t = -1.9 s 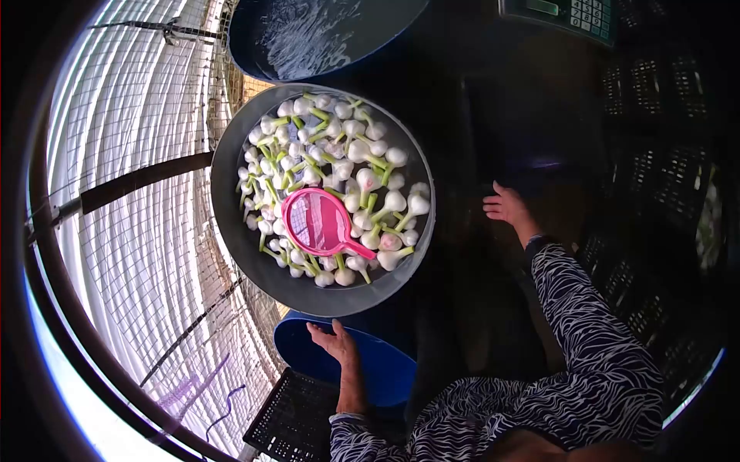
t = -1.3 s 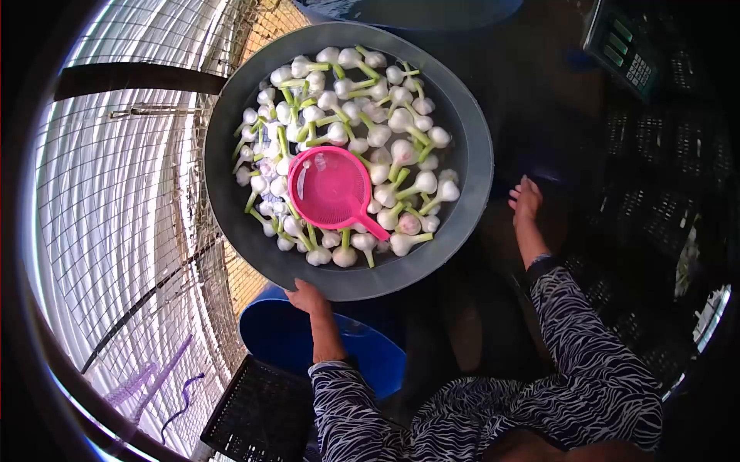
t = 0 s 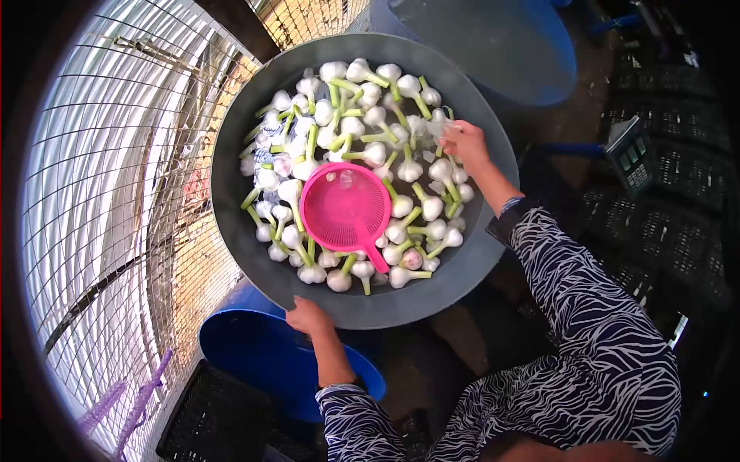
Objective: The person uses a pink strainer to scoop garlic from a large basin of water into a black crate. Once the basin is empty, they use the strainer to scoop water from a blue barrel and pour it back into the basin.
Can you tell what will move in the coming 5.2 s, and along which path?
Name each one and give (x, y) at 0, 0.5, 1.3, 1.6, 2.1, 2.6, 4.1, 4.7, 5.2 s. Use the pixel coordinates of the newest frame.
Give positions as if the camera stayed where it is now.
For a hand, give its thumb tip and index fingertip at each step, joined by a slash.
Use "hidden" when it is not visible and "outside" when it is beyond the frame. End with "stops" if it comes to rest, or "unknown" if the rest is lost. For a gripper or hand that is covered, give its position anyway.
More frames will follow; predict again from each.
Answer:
pink plastic strainer: (345, 207) (345, 207) (345, 207) (334, 204) (374, 106) (420, 181) (573, 220) (601, 204) (340, 82)
right hand: (445, 128)/(443, 129) (331, 203)/(340, 165) (385, 214)/(403, 200) (344, 225)/(341, 224) (417, 104)/(393, 70) (436, 182)/(426, 159) (595, 233)/(588, 220) (612, 231)/(628, 209) (375, 71)/(339, 55)

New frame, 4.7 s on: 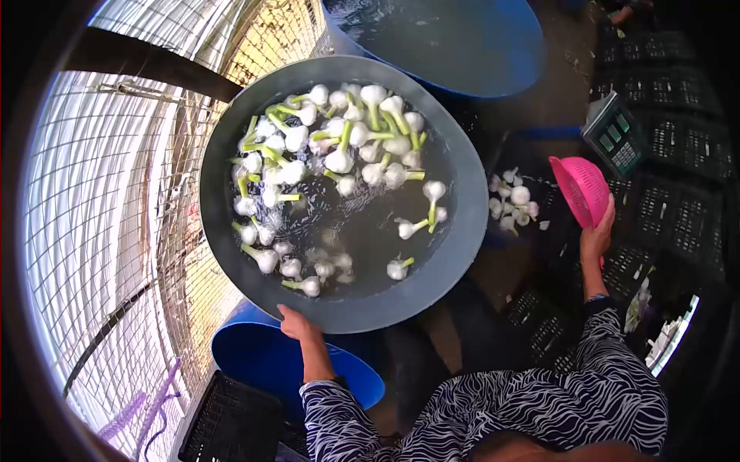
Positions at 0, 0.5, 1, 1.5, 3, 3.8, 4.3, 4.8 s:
pink plastic strainer: (582, 191) (294, 113) (396, 174) (329, 265) (555, 182) (375, 145) (325, 229) (331, 144)
right hand: (598, 218)/(612, 193) (324, 97)/(284, 90) (408, 172)/(396, 153) (348, 251)/(344, 246) (579, 210)/(598, 185) (397, 151)/(381, 128) (333, 229)/(338, 192) (365, 138)/(334, 125)

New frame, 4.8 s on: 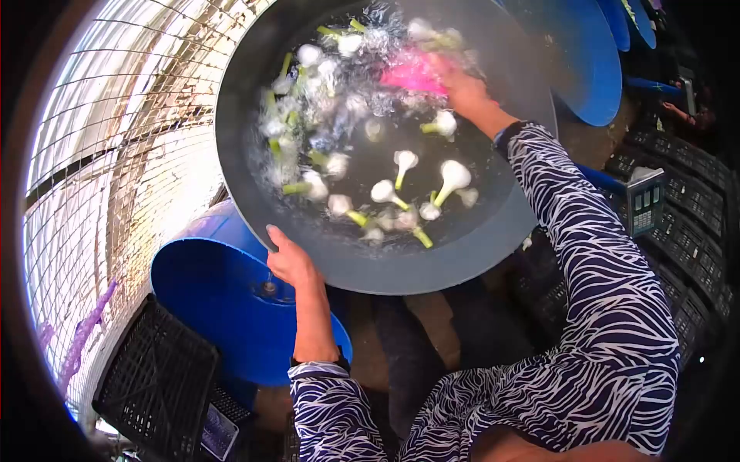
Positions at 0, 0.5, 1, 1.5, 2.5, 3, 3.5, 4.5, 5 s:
pink plastic strainer: (414, 73) (444, 117) (368, 177) (410, 93) (338, 166) (419, 117) (583, 236) (438, 85) (371, 183)
left hand: (271, 229)/(279, 237) (272, 229)/(284, 234) (274, 227)/(279, 233) (273, 226)/(278, 233) (273, 227)/(279, 236) (271, 225)/(289, 240) (277, 224)/(294, 233) (279, 228)/(287, 232) (280, 226)/(283, 228)
right hand: (453, 86)/(433, 56) (456, 133)/(461, 122) (387, 177)/(388, 179) (434, 134)/(434, 136) (367, 183)/(372, 188) (456, 166)/(452, 170) (575, 278)/(597, 262) (460, 120)/(461, 118) (397, 192)/(407, 201)

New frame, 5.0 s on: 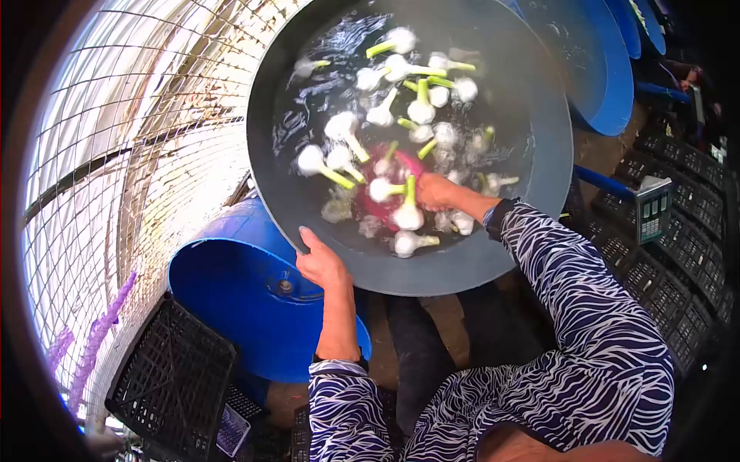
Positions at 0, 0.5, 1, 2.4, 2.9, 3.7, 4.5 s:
pink plastic strainer: (391, 187) (430, 45) (441, 118) (589, 196) (593, 241) (462, 113) (347, 94)
right hand: (416, 197)/(425, 205) (478, 82)/(480, 79) (451, 154)/(450, 150) (573, 246)/(567, 249) (573, 277)/(585, 267) (455, 142)/(455, 141) (359, 127)/(360, 131)

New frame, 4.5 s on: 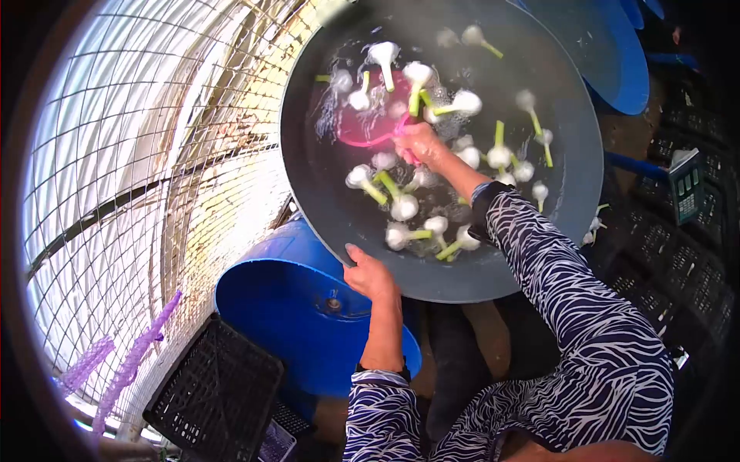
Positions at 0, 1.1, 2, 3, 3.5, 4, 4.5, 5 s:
pink plastic strainer: (376, 109) (645, 237) (504, 84) (439, 64) (508, 69) (649, 228) (644, 174) (494, 125)
right hand: (393, 139)/(394, 144) (627, 281)/(634, 273) (525, 128)/(523, 126) (448, 102)/(449, 111) (531, 143)/(524, 148) (632, 278)/(637, 272) (628, 240)/(633, 229) (510, 167)/(508, 164)

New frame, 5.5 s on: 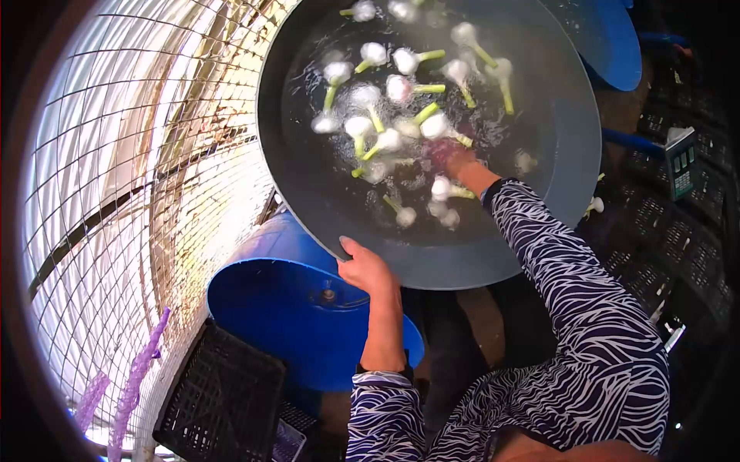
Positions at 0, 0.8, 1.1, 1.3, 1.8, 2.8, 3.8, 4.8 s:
pink plastic strainer: (437, 150) (382, 73) (470, 41) (518, 66) (657, 202) (463, 95) (418, 134) (566, 107)
right hand: (439, 151)/(436, 149) (397, 108)/(394, 112) (469, 66)/(474, 76) (517, 114)/(516, 121) (634, 260)/(633, 259) (501, 130)/(497, 127) (445, 163)/(434, 165) (564, 165)/(555, 162)

